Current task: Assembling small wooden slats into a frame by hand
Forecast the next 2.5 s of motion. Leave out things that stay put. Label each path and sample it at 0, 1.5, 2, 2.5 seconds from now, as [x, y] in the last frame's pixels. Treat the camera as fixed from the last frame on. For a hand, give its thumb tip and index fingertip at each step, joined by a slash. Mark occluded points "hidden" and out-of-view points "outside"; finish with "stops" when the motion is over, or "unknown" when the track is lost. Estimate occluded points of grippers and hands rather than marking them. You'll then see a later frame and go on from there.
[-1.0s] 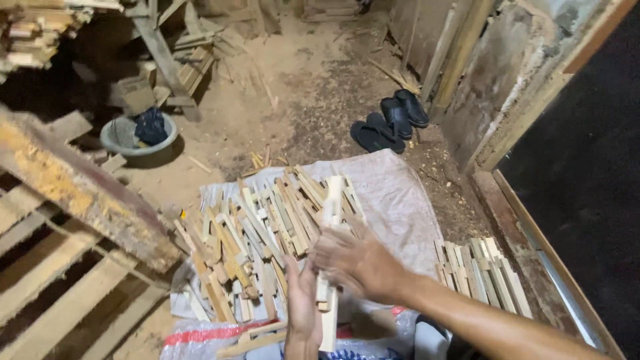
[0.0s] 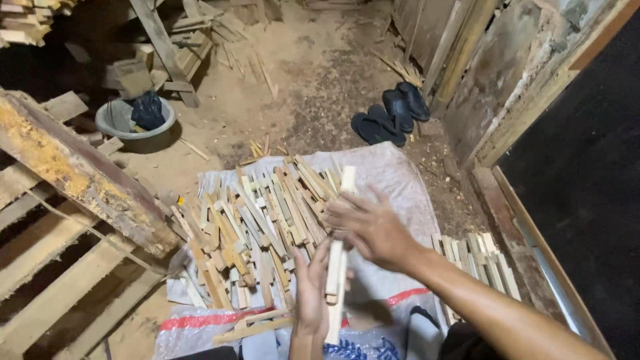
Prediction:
pale wooden slat frame with spacer blocks: [339, 255] [325, 255] [329, 257] [330, 258]
left hand: [290, 254]/[331, 237] [275, 257]/[329, 256] [302, 251]/[335, 232] [308, 254]/[335, 235]
right hand: [339, 231]/[328, 222] [325, 259]/[305, 243] [346, 227]/[331, 212] [350, 231]/[334, 221]

